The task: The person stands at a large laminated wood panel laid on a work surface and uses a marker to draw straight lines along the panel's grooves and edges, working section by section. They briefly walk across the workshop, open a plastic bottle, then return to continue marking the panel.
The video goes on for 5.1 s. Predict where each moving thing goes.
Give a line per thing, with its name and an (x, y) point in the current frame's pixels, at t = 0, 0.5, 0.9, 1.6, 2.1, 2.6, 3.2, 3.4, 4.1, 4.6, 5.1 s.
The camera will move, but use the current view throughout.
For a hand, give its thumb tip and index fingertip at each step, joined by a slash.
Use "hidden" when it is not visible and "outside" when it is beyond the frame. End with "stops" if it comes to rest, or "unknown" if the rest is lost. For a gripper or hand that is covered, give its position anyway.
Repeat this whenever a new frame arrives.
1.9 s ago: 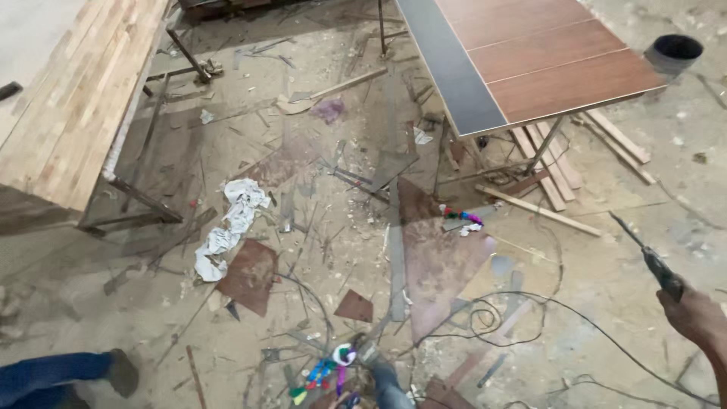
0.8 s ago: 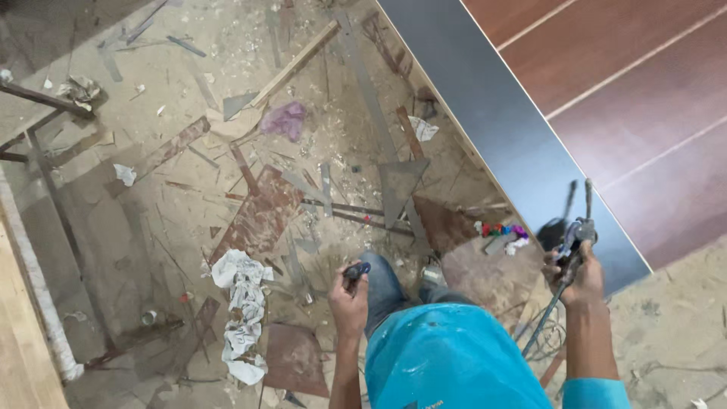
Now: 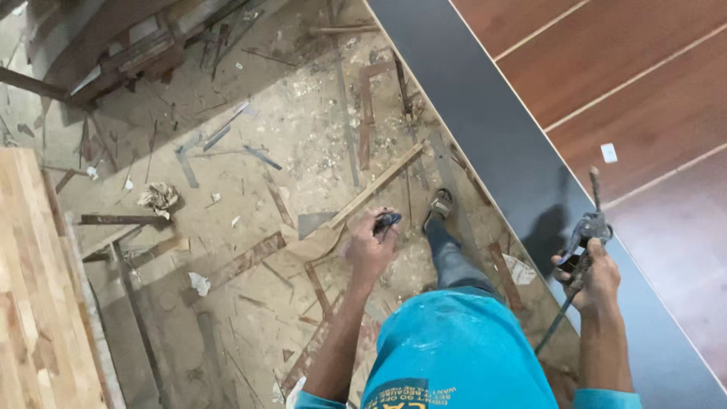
metal air blow gun with hose: (587, 236) (468, 68) outside (481, 144) outside outside outside outside outside outside outside
small blue plastic bottle with marker nozzle: (386, 222) (377, 72) outside outside (503, 137) (592, 224) (651, 328) (674, 359) (659, 364) (635, 348) (591, 327)
left hand: (395, 224)/(387, 212) (386, 77)/(380, 64) outside outside (502, 141)/(508, 126) (589, 233)/(601, 219) (648, 334)/(659, 320) (675, 370)/(680, 353) (658, 374)/(666, 356) (634, 358)/(641, 341) (592, 337)/(597, 319)
right hand: (598, 239)/(582, 238) (468, 67)/(465, 79) outside (474, 145)/(481, 160) outside outside outside outside outside outside outside

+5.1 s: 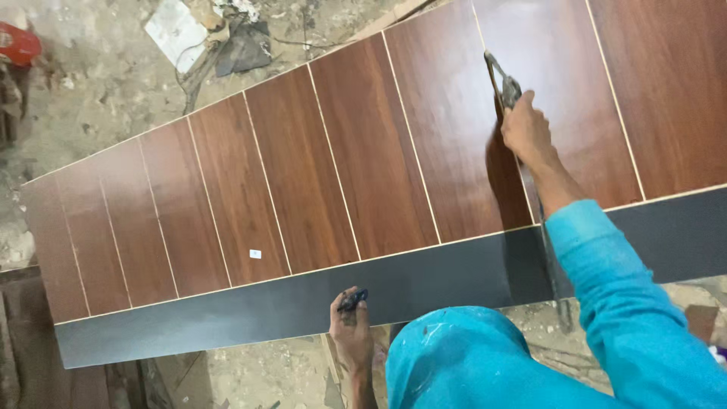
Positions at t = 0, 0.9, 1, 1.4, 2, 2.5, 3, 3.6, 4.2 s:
metal air blow gun with hose: (510, 91) (573, 275) (548, 291) (477, 248) (421, 43) (366, 90) (441, 283) (318, 133) (248, 138)
small blue plastic bottle with marker nozzle: (353, 300) (335, 262) (330, 264) (300, 279) (281, 305) (259, 302) (209, 318) (179, 307) (153, 317)
left hand: (360, 303)/(350, 291) (341, 268)/(337, 254) (337, 266)/(334, 253) (305, 284)/(302, 269) (287, 307)/(278, 295) (266, 304)/(258, 291) (214, 320)/(207, 308) (183, 309)/(177, 299) (159, 318)/(151, 309)
right hand: (504, 110)/(530, 95) (560, 287)/(579, 283) (539, 305)/(555, 300) (468, 260)/(491, 257) (415, 71)/(434, 40) (372, 108)/(384, 90) (435, 303)/(455, 295) (316, 147)/(331, 131) (253, 155)/(264, 139)

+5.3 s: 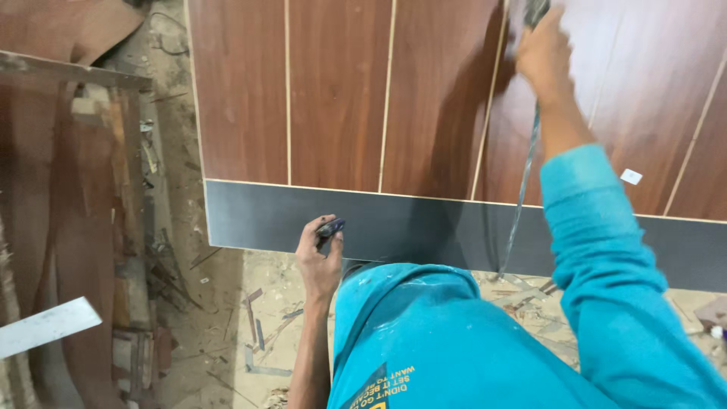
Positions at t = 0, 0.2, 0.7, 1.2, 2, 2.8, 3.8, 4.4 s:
metal air blow gun with hose: (535, 11) (535, 36) (467, 254) outside (358, 212) (488, 355) hidden hidden
small blue plastic bottle with marker nozzle: (329, 229) (311, 223) (253, 199) (206, 162) (218, 159) (306, 169) (302, 184) (236, 166)
left hand: (337, 231)/(328, 217) (319, 225)/(310, 211) (261, 203)/(253, 190) (216, 153)/(196, 147) (225, 157)/(214, 151) (314, 173)/(312, 164) (290, 191)/(283, 178) (199, 191)/(213, 193)
right hand: (521, 31)/(554, 10) (529, 63)/(562, 32) (454, 265)/(476, 255) (420, 2)/outside (362, 231)/(376, 215) (481, 353)/(486, 351) (307, 187)/(306, 175) (232, 167)/(242, 164)

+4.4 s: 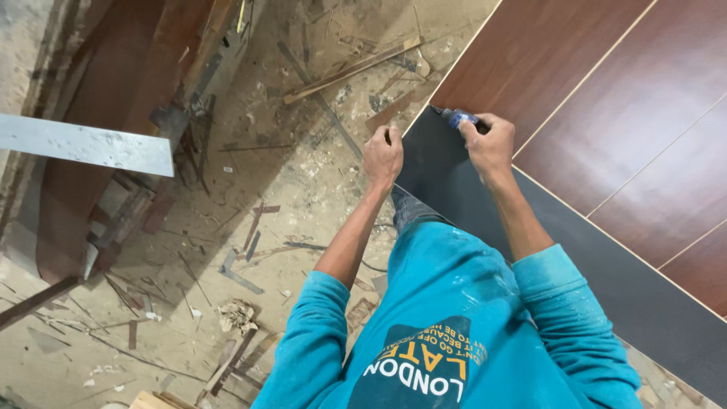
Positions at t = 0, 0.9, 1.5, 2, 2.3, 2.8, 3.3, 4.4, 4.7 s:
small blue plastic bottle with marker nozzle: (461, 119) (540, 183) (522, 191) (591, 261) (609, 265) (545, 176) (591, 237) outside outside
left hand: (396, 119)/(396, 126) (406, 122)/(405, 129) (418, 125)/(412, 139) (415, 135)/(409, 139) (422, 210)/(423, 201) (442, 249)/(439, 245) (445, 262)/(443, 262) (568, 303)/(560, 298) (572, 311)/(564, 303)
right hand: (461, 119)/(464, 120) (538, 181)/(544, 182) (516, 191)/(523, 192) (588, 262)/(594, 266) (607, 269)/(610, 264) (543, 180)/(547, 175) (588, 241)/(594, 242) outside outside

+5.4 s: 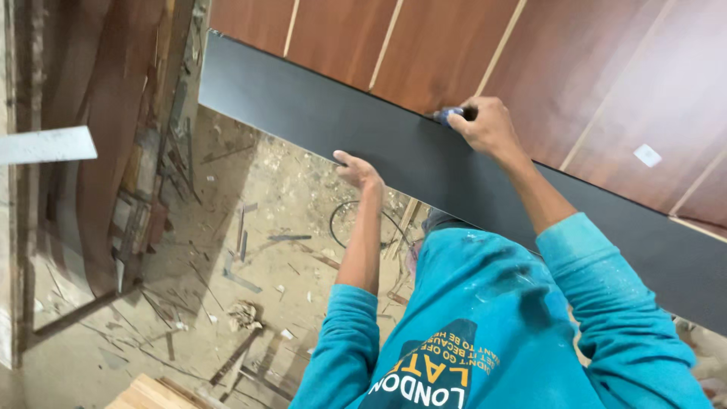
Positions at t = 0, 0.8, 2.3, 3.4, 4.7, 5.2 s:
small blue plastic bottle with marker nozzle: (453, 115) (453, 116) outside outside outside outside
left hand: (325, 143)/(342, 156) (335, 151)/(351, 157) (477, 196)/(461, 185) (503, 201)/(487, 188) (640, 259)/(628, 245) (630, 256)/(622, 243)
right hand: (450, 116)/(458, 112) (449, 120)/(470, 113) outside outside outside outside

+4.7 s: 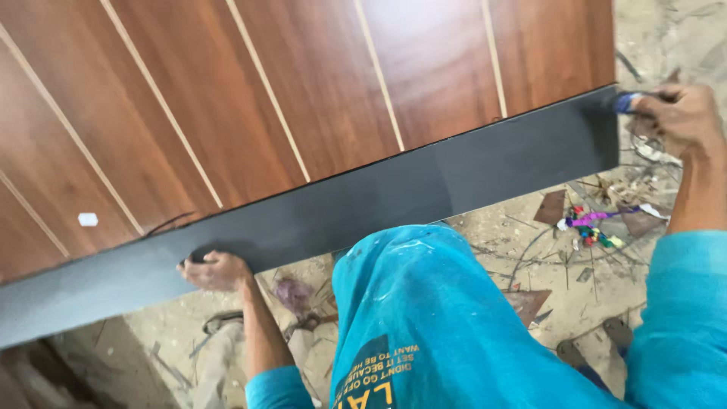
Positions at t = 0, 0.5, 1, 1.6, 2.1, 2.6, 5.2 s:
small blue plastic bottle with marker nozzle: (630, 103) (456, 119) (578, 81) (662, 69) (639, 109) (518, 151) hidden
left hand: (198, 250)/(172, 251) (196, 251)/(174, 251) (197, 250)/(173, 251) (199, 249)/(175, 252) (199, 248)/(175, 251) (194, 250)/(169, 250) (271, 75)/(246, 71)
right hand: (625, 96)/(627, 101) (450, 121)/(452, 110) (563, 86)/(587, 74) (665, 59)/(670, 62) (646, 103)/(653, 108) (520, 140)/(528, 148) unknown

